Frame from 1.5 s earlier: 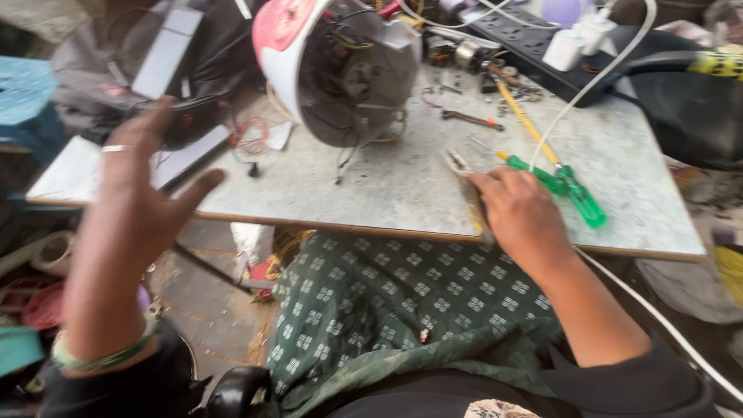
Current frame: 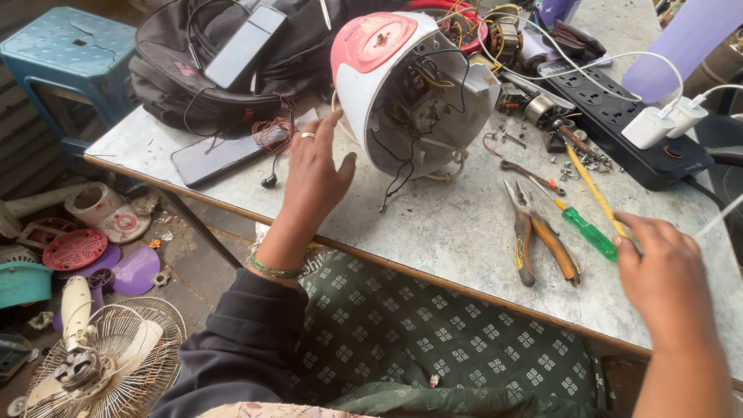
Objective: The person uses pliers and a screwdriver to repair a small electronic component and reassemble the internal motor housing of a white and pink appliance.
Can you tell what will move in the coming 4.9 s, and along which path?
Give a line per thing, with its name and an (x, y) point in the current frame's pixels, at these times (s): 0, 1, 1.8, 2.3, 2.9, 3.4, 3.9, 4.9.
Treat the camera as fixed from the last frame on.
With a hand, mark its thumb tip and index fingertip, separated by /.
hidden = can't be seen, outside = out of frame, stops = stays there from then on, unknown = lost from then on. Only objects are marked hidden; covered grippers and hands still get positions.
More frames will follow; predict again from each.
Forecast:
white and pink appliance housing: (412, 93) (422, 95) (442, 111) (444, 168) (431, 186) (434, 187) (438, 187) (416, 161)
long yellow-shafted screwdriver with green handle: (598, 195) (732, 167) (666, 204) (646, 366) (513, 282) (513, 278) (514, 273) (581, 277)
left hand: (354, 161)/(335, 108) (374, 167)/(336, 105) (367, 188)/(339, 111) (376, 174)/(369, 169) (370, 196)/(351, 169) (376, 196)/(351, 163) (379, 198)/(352, 164) (366, 209)/(339, 162)
right hand: (617, 236)/(620, 215) (739, 245)/outside (641, 259)/(621, 240) outside/(579, 385) (572, 407)/(536, 362) (573, 397)/(534, 352) (576, 396)/(539, 353) (553, 402)/(561, 359)

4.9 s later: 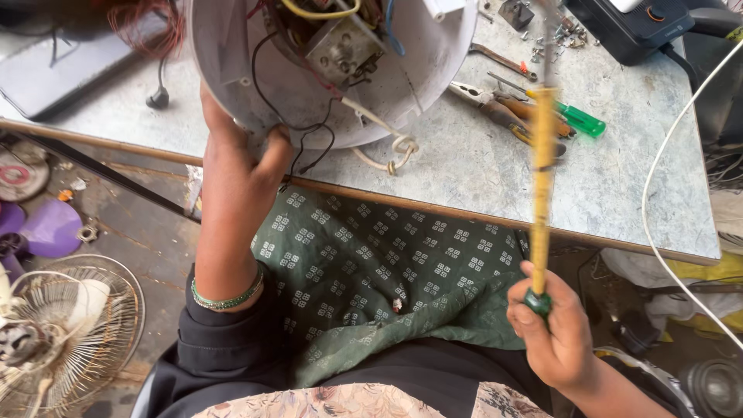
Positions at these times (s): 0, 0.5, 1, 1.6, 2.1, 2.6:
white and pink appliance housing: (331, 52) (325, 43) (315, 34) (329, 39) (363, 37) (379, 33)
long yellow-shafted screwdriver with green handle: (542, 174) (440, 202) (442, 202) (443, 196) (462, 196) (474, 191)
left hand: (277, 132)/(216, 68) (275, 132)/(236, 76) (274, 129)/(240, 78) (279, 130)/(241, 69) (301, 133)/(248, 64) (343, 140)/(274, 63)
right hand: (515, 306)/(522, 264) (494, 301)/(495, 259) (497, 301)/(494, 258) (502, 299)/(499, 254) (516, 299)/(505, 259) (521, 293)/(510, 253)

